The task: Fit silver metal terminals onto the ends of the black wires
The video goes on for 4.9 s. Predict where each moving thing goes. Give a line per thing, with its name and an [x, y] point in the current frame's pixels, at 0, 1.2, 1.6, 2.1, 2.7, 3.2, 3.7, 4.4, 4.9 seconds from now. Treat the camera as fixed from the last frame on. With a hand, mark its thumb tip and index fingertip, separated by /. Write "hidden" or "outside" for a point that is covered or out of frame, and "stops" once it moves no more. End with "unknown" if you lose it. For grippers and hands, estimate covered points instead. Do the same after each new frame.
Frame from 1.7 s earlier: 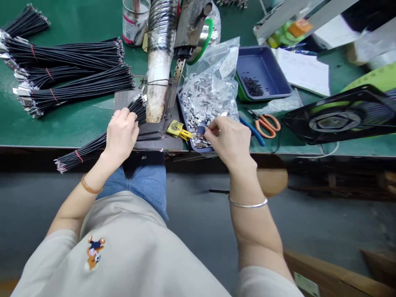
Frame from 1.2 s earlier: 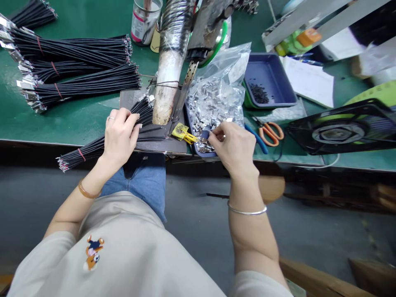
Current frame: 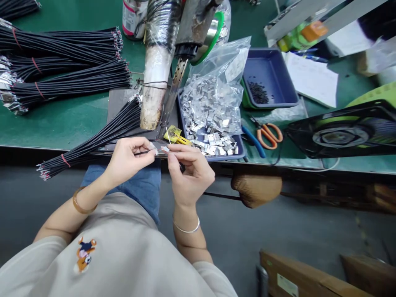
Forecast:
silver metal terminal: [164, 149] [159, 144] [163, 140] [162, 144] [160, 146] [160, 144] [161, 142] [161, 146] [165, 158]
thin silver solder wire: [168, 137] [173, 133] [172, 134] [170, 136] [169, 135] [169, 137] [171, 153] [170, 137] [167, 141]
left hand: [158, 155]/[154, 157] [161, 147]/[157, 151] [157, 143]/[155, 150] [156, 146]/[154, 153] [155, 149]/[158, 151] [156, 147]/[156, 149] [157, 144]/[156, 148] [156, 150]/[155, 153] [157, 161]/[155, 167]
right hand: [169, 155]/[169, 157] [164, 153]/[163, 159] [165, 148]/[161, 157] [162, 153]/[161, 160] [165, 148]/[164, 153] [164, 148]/[164, 156] [163, 147]/[164, 156] [164, 151]/[163, 158] [170, 152]/[171, 157]

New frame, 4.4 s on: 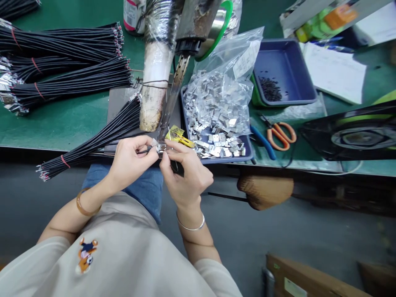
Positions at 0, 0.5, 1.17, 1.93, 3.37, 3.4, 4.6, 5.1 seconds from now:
black wire: [142, 151] [145, 161] [137, 159] [136, 153] [142, 175] [141, 175] [137, 154] [140, 155]
silver metal terminal: [161, 148] [165, 160] [161, 157] [160, 153] [162, 176] [159, 183] [161, 154] [160, 153]
thin silver solder wire: [170, 139] [167, 143] [171, 140] [178, 146] hidden hidden [164, 143] [164, 140]
left hand: [156, 151]/[155, 155] [157, 163]/[154, 169] [157, 163]/[156, 164] [155, 154]/[151, 158] [154, 178]/[155, 181] [152, 175]/[154, 177] [156, 156]/[155, 159] [158, 158]/[156, 161]
right hand: [164, 153]/[163, 160] [170, 154]/[171, 160] [170, 158]/[168, 162] [187, 162]/[191, 155] unknown

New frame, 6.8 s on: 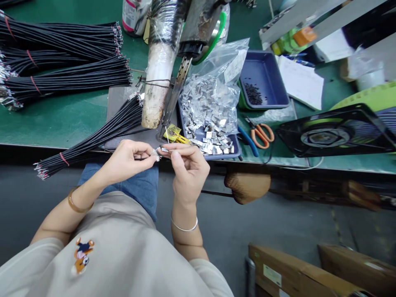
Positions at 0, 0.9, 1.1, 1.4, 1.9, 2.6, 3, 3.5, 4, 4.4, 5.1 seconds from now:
black wire: [140, 157] [140, 147] [142, 146] [142, 145] [143, 145] [142, 147] [142, 144] [143, 149] [143, 148] [145, 157] [139, 157]
silver metal terminal: [158, 154] [158, 145] [160, 143] [160, 143] [161, 141] [161, 145] [160, 143] [161, 145] [161, 146] [163, 153] [158, 152]
thin silver solder wire: [168, 136] [170, 136] [171, 133] [167, 144] [168, 144] [179, 143] [169, 147] [172, 135] [166, 138] [165, 143] [165, 139]
left hand: [159, 159]/[153, 165] [162, 149]/[157, 154] [159, 148]/[157, 152] [158, 143]/[156, 147] [157, 144]/[156, 148] [159, 146]/[156, 151] [159, 142]/[156, 146] [158, 147]/[156, 153] [157, 146]/[157, 152] [155, 156]/[157, 161] [155, 157]/[153, 163]
right hand: [172, 152]/[170, 157] [161, 157]/[161, 159] [164, 151]/[164, 153] [164, 147]/[162, 149] [163, 146]/[162, 149] [183, 151]/[187, 146] [164, 147]/[164, 152] [165, 149]/[165, 153] [162, 150]/[164, 155] [167, 145]/[171, 151] [158, 153]/[160, 158]

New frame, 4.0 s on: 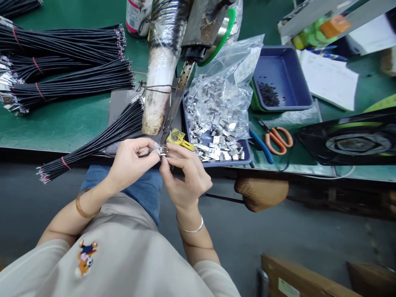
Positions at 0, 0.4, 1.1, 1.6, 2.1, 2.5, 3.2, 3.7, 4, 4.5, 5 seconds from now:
black wire: [144, 153] [146, 163] [140, 162] [140, 155] [142, 150] [143, 151] [144, 156] hidden hidden hidden hidden
silver metal terminal: [163, 151] [164, 159] [159, 158] [164, 152] [162, 149] [162, 148] [162, 156] stops
black wire: hidden hidden hidden hidden hidden hidden [145, 136] [139, 151] [138, 157] [140, 159] [139, 156]
silver metal terminal: hidden hidden hidden hidden hidden hidden [211, 136] [226, 131] [163, 154] [159, 156] [156, 157]
thin silver solder wire: [167, 144] [166, 149] [166, 145] [176, 142] [170, 148] [172, 135] [170, 138] [169, 140] [169, 141] [166, 139] [172, 139]
left hand: [158, 152]/[157, 158] [155, 163]/[157, 168] [155, 164]/[153, 169] [158, 156]/[155, 161] [162, 150]/[157, 152] [162, 153]/[156, 157] [142, 139]/[143, 144] [146, 150]/[147, 153] [153, 157]/[152, 162] [156, 161]/[155, 163] [158, 159]/[155, 163]
right hand: [163, 157]/[164, 163] [168, 152]/[172, 158] [158, 160]/[160, 165] [173, 162]/[176, 161] [165, 153]/[164, 159] [167, 157]/[167, 163] [213, 135]/[214, 142] [222, 137]/[225, 147] [166, 157]/[165, 161] [160, 159]/[158, 162] [178, 161]/[173, 161]

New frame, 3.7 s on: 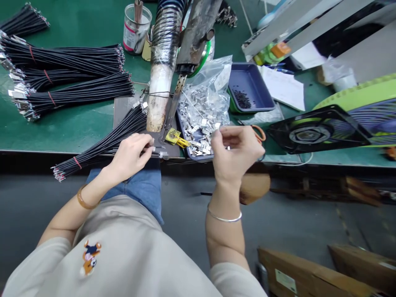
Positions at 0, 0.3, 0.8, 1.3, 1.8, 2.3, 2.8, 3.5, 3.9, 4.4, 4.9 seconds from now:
silver metal terminal: [217, 127] [167, 148] [163, 150] [162, 152] [167, 152] [167, 149] [165, 148] [167, 143] [167, 143] [168, 146] [165, 147]
thin silver solder wire: [172, 136] [172, 137] [169, 136] [175, 135] [176, 138] [175, 134] [173, 145] [173, 148] [172, 147] [173, 143] [177, 137]
left hand: [151, 147]/[152, 150] [159, 152]/[158, 157] [162, 155]/[161, 157] [163, 153]/[161, 158] [166, 154]/[163, 156] [166, 149]/[164, 153] [164, 144]/[164, 147] [163, 145]/[162, 148] [162, 146]/[162, 150] stops
right hand: [214, 132]/[217, 141] [171, 151]/[169, 154] [165, 153]/[164, 156] [181, 153]/[177, 154] [170, 157]/[171, 158] [166, 156]/[168, 158] [170, 150]/[170, 153] [168, 148]/[169, 150] [168, 147]/[168, 149] [174, 150]/[175, 150] [169, 149]/[169, 152]

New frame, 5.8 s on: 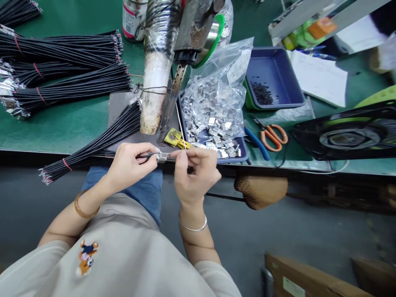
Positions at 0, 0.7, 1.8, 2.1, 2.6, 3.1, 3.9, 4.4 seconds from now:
black wire: [144, 157] [139, 161] [142, 149] [142, 153] [141, 153] [142, 149] [135, 160] [144, 147]
silver metal terminal: [162, 157] [158, 156] [160, 146] [160, 148] [161, 149] [159, 148] [152, 156] [160, 146]
thin silver solder wire: [184, 144] [163, 147] [171, 131] [171, 130] [172, 129] [169, 136] [186, 150] [198, 160]
left hand: [155, 157]/[158, 161] [151, 162]/[150, 169] [155, 146]/[154, 154] [157, 149]/[156, 153] [158, 151]/[157, 156] [158, 148]/[156, 152] [152, 159]/[154, 161] [137, 139]/[139, 141]
right hand: [175, 152]/[179, 156] [159, 160]/[155, 163] [164, 152]/[165, 158] [165, 153]/[165, 158] [165, 154]/[165, 159] [163, 153]/[163, 159] [198, 165]/[196, 168] [190, 178]/[192, 177]

